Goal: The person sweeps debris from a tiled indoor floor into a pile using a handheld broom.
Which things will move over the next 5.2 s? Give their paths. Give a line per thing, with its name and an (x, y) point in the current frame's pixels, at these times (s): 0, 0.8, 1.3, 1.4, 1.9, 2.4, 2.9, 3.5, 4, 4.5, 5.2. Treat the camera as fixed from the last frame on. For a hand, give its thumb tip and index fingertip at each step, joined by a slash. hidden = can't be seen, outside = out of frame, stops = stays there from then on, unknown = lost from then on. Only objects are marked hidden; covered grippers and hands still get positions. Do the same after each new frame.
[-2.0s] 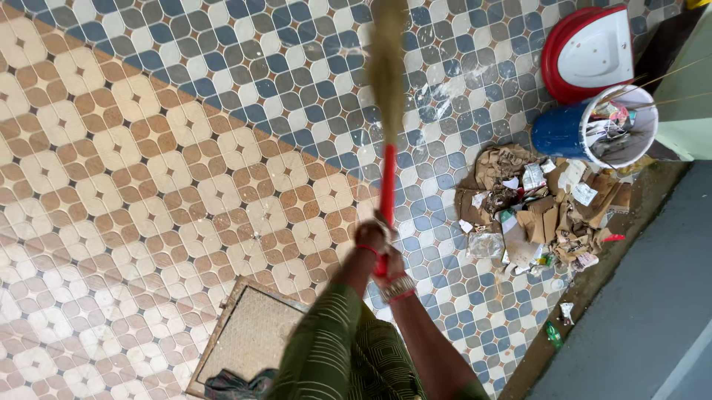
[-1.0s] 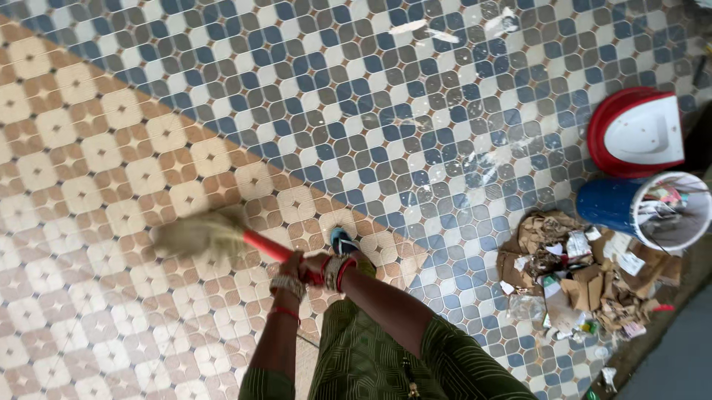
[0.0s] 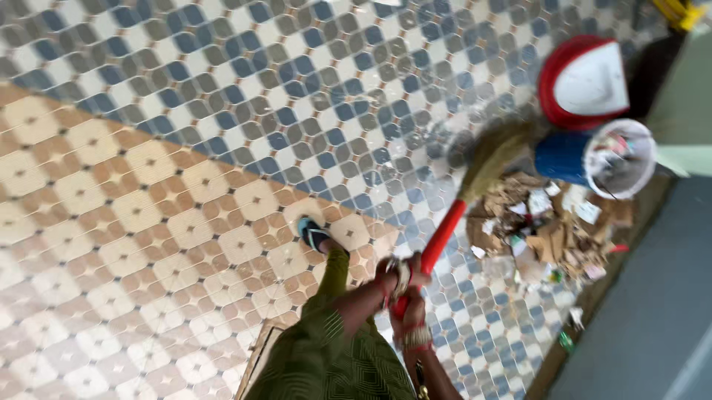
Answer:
grass broom with red handle: (463, 199) (309, 157) (267, 162) (205, 202) (165, 58) (399, 39) (299, 53) outside (483, 11) outside outside
left hand: (421, 283)/(420, 259) (358, 245)/(344, 238) (337, 262)/(320, 248) (301, 257)/(288, 257) (254, 113)/(242, 121) (387, 144)/(383, 128) (330, 170)/(317, 157) (314, 34)/(297, 35) (442, 100)/(432, 89) (318, 59)/(299, 57) outside
right hand: (408, 284)/(400, 282) (350, 266)/(347, 267) (332, 298)/(326, 282) (304, 296)/(299, 282) (252, 138)/(255, 139) (381, 138)/(369, 137) (327, 197)/(322, 200) (307, 35)/(308, 39) (434, 92)/(423, 91) (304, 92)/(300, 93) outside

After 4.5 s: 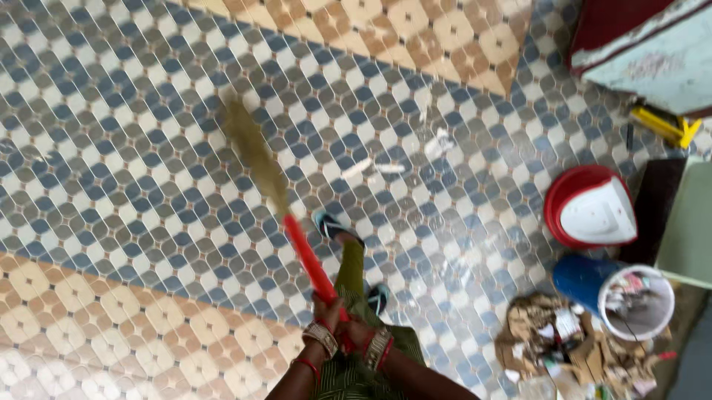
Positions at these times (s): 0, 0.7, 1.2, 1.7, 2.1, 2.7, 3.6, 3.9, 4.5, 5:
grass broom with red handle: (287, 214) (425, 85) (221, 211) (346, 29) outside (274, 54) (184, 110) (170, 19) outside (120, 54)
left hand: (344, 291)/(329, 284) (419, 180)/(410, 172) (302, 224)/(294, 230) (392, 101)/(379, 106) (431, 98)/(412, 87) (352, 88)/(343, 101) (245, 91)/(255, 98) (252, 26)/(257, 41) outside (193, 47)/(202, 59)
right hand: (335, 325)/(332, 321) (402, 190)/(396, 194) (299, 246)/(302, 251) (384, 115)/(383, 120) (413, 126)/(409, 120) (362, 99)/(362, 100) (257, 107)/(261, 109) (259, 44)/(260, 49) (298, 28)/(298, 31) (206, 59)/(211, 64)

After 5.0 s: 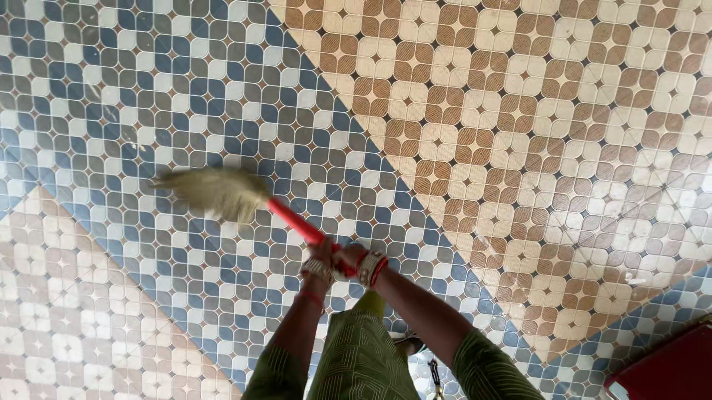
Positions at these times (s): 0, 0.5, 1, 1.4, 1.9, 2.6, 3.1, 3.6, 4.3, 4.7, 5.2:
grass broom with red handle: (267, 201) (501, 155) (311, 143) (477, 60) (556, 99) (545, 111) (443, 52) outside outside outside outside
left hand: (332, 236)/(332, 242) (466, 239)/(453, 224) (375, 203)/(362, 206) (479, 157)/(459, 148) (523, 217)/(507, 187) (543, 216)/(516, 195) (482, 166)/(473, 164) (527, 103)/(505, 105) (427, 6)/(406, 19) outside (589, 36)/(582, 23)
right hand: (336, 261)/(336, 264) (446, 247)/(439, 248) (372, 228)/(371, 227) (473, 173)/(472, 173) (490, 238)/(483, 235) (529, 222)/(524, 227) (478, 191)/(476, 183) (503, 115)/(500, 114) (416, 32)/(415, 32) (486, 6)/(491, 6) (561, 33)/(547, 38)

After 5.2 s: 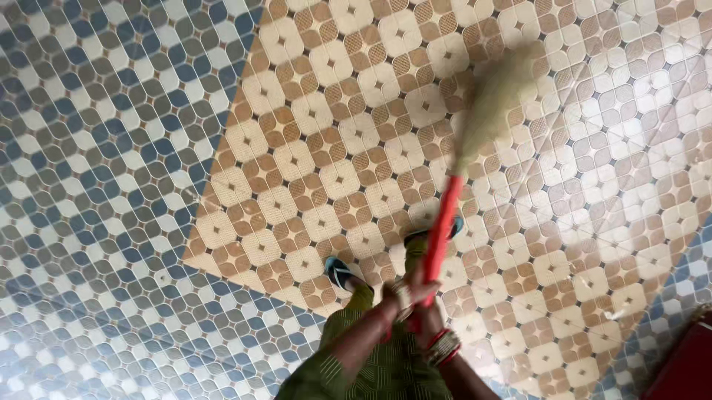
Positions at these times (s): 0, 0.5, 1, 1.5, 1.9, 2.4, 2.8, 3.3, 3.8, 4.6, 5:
grass broom with red handle: (457, 173) (375, 121) (586, 145) (381, 146) (546, 108) (307, 88) outside (512, 2) outside outside outside
left hand: (439, 281)/(432, 258) (430, 186)/(407, 183) (542, 233)/(528, 213) (452, 208)/(427, 207) (529, 205)/(507, 190) (382, 149)/(364, 155) (426, 84)/(410, 87) (485, 118)/(472, 97) (541, 19)/(511, 29) (660, 50)/(651, 42) outside
right hand: (417, 294)/(411, 289) (423, 215)/(427, 220) (517, 237)/(507, 234) (452, 238)/(449, 247) (510, 207)/(503, 210) (381, 188)/(378, 193) (421, 101)/(422, 103) (454, 142)/(455, 140) (521, 33)/(520, 41) (652, 4)/(637, 14) outside

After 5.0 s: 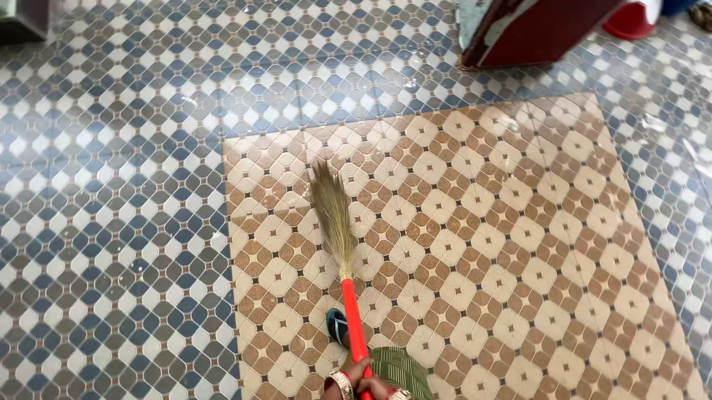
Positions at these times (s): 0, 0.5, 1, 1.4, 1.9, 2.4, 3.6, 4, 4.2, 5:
grass broom with red handle: (346, 277) (384, 341) (350, 383) (305, 229) (396, 372) (368, 217) (466, 237) (507, 317) (466, 215) (535, 230)
left hand: (378, 348)/(377, 352) outside outside (308, 317)/(300, 315) outside (366, 298)/(356, 295) (447, 332)/(432, 313) (469, 372)/(454, 369) (449, 274)/(443, 277) (506, 282)/(490, 285)
right hand: (353, 373)/(358, 358) outside outside (281, 338)/(303, 318) outside (343, 308)/(354, 295) (423, 339)/(443, 331) (457, 343)/(463, 345) (420, 274)/(434, 269) (485, 263)/(493, 262)

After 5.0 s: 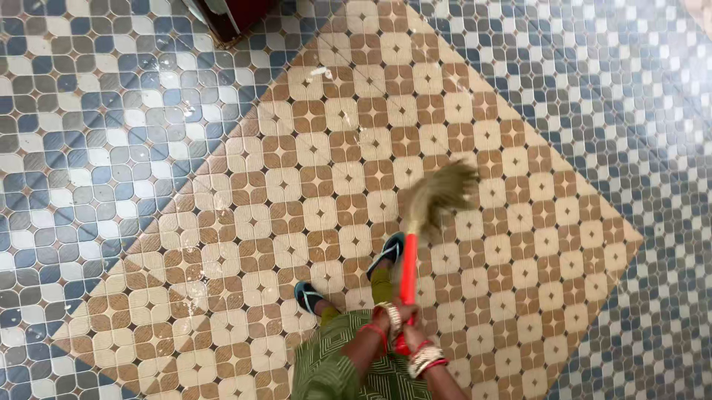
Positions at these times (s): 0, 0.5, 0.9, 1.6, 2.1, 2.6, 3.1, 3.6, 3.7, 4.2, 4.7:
grass broom with red handle: (413, 231) (369, 154) (487, 148) (287, 129) (329, 188) (186, 122) (174, 76) (196, 158) (221, 186) (182, 52) (185, 225)
left hand: (420, 311)/(411, 311) (422, 237)/(399, 232) (490, 207)/(474, 206) (355, 167)/(341, 178) (376, 254)/(367, 251) (270, 195)/(246, 197) (254, 143)/(240, 146) (303, 138)/(284, 152) (320, 138)/(307, 156) (279, 34)/(275, 55) (267, 145)/(263, 170)
right hand: (393, 314)/(399, 296) (413, 256)/(417, 235) (475, 208)/(473, 201) (349, 186)/(349, 186) (367, 282)/(368, 265) (270, 221)/(273, 202) (248, 161)/(249, 152) (327, 162)/(315, 145) (337, 150)/(321, 143) (286, 49)/(278, 45) (279, 150)/(262, 153)

